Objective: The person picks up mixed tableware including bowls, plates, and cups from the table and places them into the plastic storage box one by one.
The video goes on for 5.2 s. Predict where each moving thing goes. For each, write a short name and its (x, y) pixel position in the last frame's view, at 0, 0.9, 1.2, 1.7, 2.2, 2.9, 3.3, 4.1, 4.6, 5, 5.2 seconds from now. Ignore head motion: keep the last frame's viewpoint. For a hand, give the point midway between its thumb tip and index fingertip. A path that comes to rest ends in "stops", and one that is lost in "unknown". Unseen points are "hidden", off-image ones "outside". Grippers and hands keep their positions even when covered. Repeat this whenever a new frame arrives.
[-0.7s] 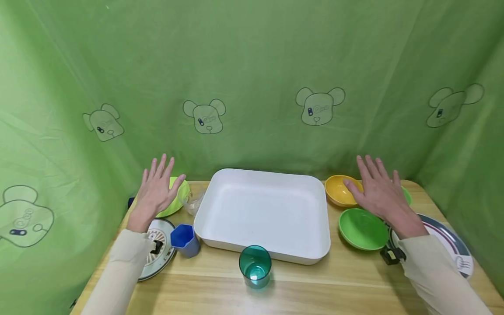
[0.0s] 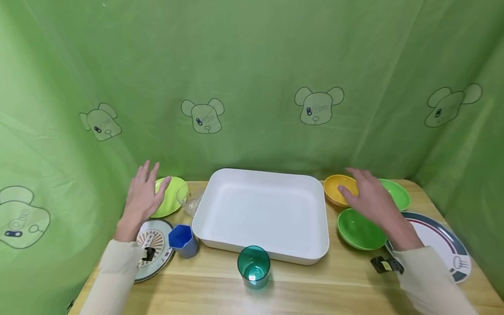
white plate with orange sunburst pattern: (152, 249) (152, 249) (152, 249) (152, 249) (149, 247) (146, 244) (141, 238) (145, 206) (165, 192) (180, 182) (187, 180)
left hand: (176, 170) (147, 221) (146, 227) unknown
right hand: (353, 177) (339, 212) (337, 216) (336, 212) (334, 202) (335, 202) (334, 201) (335, 192) (330, 183) stops

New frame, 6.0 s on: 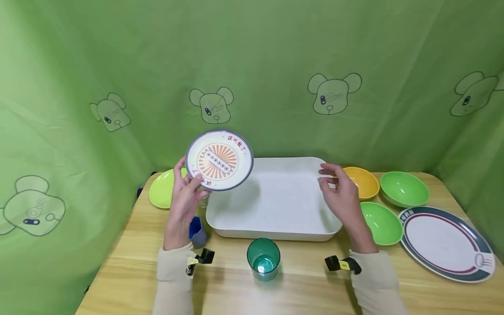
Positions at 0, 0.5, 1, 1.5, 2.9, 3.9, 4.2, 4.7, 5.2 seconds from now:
white plate with orange sunburst pattern: (219, 160) (235, 162) (250, 167) (261, 172) (269, 180) (272, 180) (277, 179) (286, 177) (292, 182)
left hand: (205, 166) (220, 167) (235, 169) (245, 170) (253, 172) (256, 175) (256, 175) (258, 177) (251, 179)
right hand: (332, 172) (322, 169) (314, 166) (309, 166) (312, 174) (313, 174) (318, 173) (328, 173) (331, 177)

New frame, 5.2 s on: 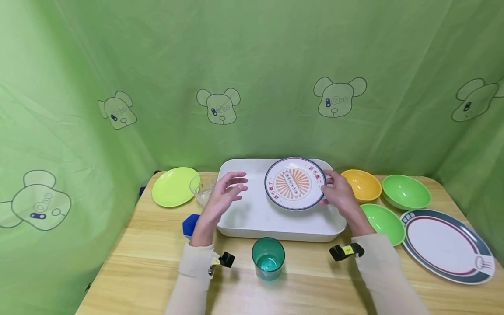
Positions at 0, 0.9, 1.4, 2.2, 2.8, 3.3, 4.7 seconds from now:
white plate with orange sunburst pattern: (295, 183) (296, 189) (297, 191) (293, 193) stops
left hand: (256, 179) (243, 181) (239, 183) (203, 177) (176, 188) (170, 192) (173, 199)
right hand: (335, 179) (334, 182) (335, 184) (331, 191) (327, 196) (324, 185) (347, 184)

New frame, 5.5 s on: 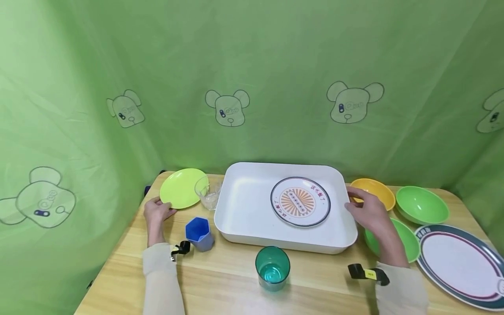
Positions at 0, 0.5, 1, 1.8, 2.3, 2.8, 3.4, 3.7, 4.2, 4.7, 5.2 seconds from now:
lime green plate: (184, 188) (180, 190) (175, 187) (168, 170) (171, 165) (181, 162) (198, 160) (204, 161) (209, 161) (217, 163) (228, 165)
left hand: (179, 202) (177, 203) (172, 203) (165, 189) (166, 183) (174, 179) (189, 175) (193, 174) (197, 174) (205, 173) (215, 174)

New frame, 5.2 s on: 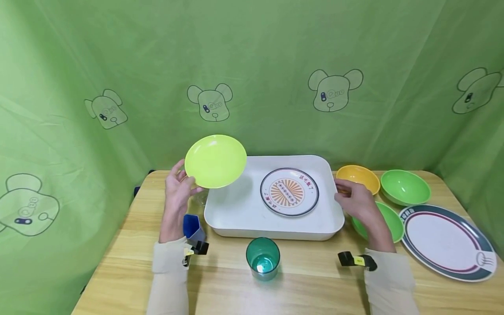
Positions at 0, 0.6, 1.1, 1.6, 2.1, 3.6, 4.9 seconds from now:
lime green plate: (215, 161) (222, 164) (233, 168) (244, 172) (255, 176) (272, 181) (278, 183)
left hand: (203, 171) (208, 172) (219, 173) (230, 174) (240, 176) (255, 177) (256, 178)
right hand: (346, 186) (346, 186) (346, 186) (345, 187) (345, 186) (313, 179) (320, 178)

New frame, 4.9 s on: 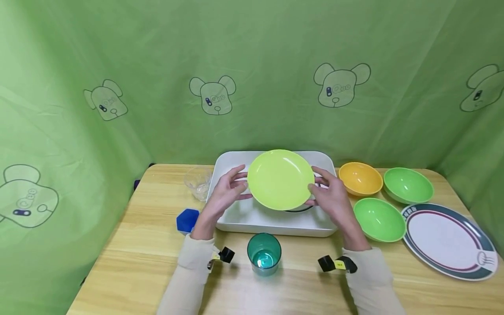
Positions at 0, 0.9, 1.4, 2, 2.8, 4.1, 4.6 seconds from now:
lime green plate: (280, 179) (289, 181) (291, 182) (292, 184) stops
left hand: (259, 174) (235, 181) (231, 185) (225, 190) stops
right hand: (323, 175) (330, 176) (332, 177) (332, 179) (332, 181) (327, 186) (324, 183)

